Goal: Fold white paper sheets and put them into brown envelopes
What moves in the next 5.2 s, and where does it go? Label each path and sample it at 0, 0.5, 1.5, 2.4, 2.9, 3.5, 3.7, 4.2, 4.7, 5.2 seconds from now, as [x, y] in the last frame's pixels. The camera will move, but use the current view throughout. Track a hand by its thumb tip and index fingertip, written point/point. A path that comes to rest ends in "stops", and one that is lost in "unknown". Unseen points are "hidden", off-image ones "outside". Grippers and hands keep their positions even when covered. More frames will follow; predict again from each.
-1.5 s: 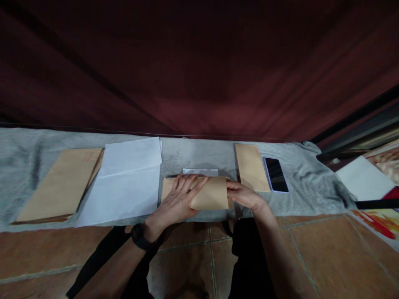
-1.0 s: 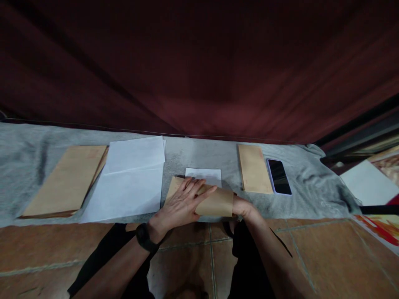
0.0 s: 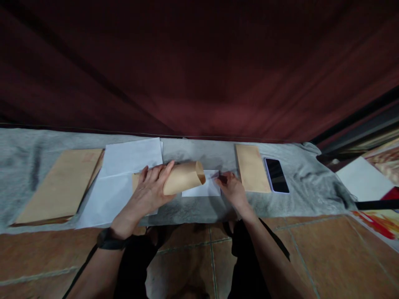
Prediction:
small brown envelope: [169, 181] [166, 181] [168, 178] [160, 175] [158, 178] stops
folded white paper: [202, 184] [201, 184] [209, 182] [210, 180] stops
left hand: [172, 191]/[173, 163] [170, 192]/[171, 163] [173, 189]/[178, 163] [169, 186]/[165, 159] [196, 190]/[195, 170] [215, 207]/[206, 185] [211, 203]/[204, 183] [220, 189]/[213, 172] [217, 190]/[207, 173] [208, 190]/[208, 175]
right hand: [217, 179]/[222, 177] [211, 185]/[220, 179] [221, 182]/[221, 181] [211, 181]/[209, 171] [205, 185]/[204, 173] [215, 181]/[221, 169] [218, 181]/[224, 169] [213, 186]/[211, 172] [216, 182]/[219, 170] [211, 182]/[212, 171]

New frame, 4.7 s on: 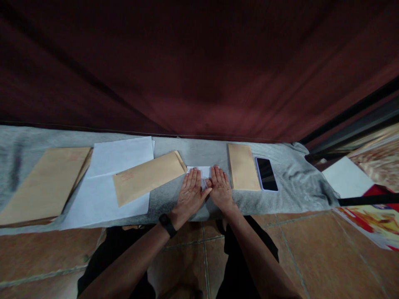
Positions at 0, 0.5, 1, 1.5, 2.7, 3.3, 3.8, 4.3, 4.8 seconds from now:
left hand: [209, 189]/[199, 172] [200, 189]/[200, 174] [200, 190]/[201, 176] [201, 190]/[201, 177] [203, 194]/[200, 178] [203, 198]/[202, 182] [200, 194]/[198, 178] [201, 188]/[203, 175] [202, 185]/[204, 172]

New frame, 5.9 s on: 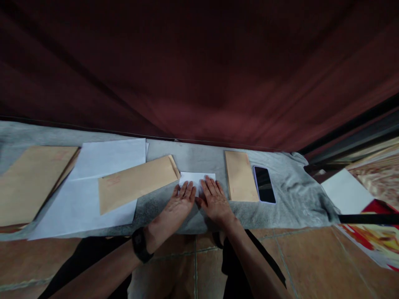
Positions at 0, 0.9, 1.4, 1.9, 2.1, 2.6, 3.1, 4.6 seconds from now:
folded white paper: [198, 184] [202, 195] [199, 195] stops
left hand: [184, 202]/[194, 191] [189, 182]/[189, 186] [184, 185]/[187, 181] [194, 201]/[198, 184] [198, 201]/[194, 183] [191, 203]/[187, 184] [189, 207]/[191, 189] [169, 186]/[160, 158]
right hand: [198, 198]/[201, 182] [214, 181]/[212, 180] [214, 185]/[211, 178] [200, 198]/[196, 183] [199, 196]/[199, 181] [201, 195]/[206, 180] [197, 199]/[200, 183] [201, 194]/[204, 180]

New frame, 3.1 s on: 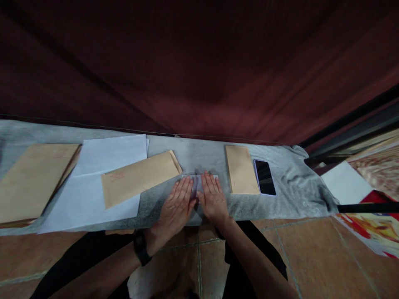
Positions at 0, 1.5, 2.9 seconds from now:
small brown envelope: [141, 178] [142, 175] [172, 181]
left hand: [191, 200]/[192, 183] [171, 180]/[160, 153] [184, 194]/[197, 168]
right hand: [199, 192]/[201, 177] [203, 187]/[205, 174] [198, 187]/[190, 187]

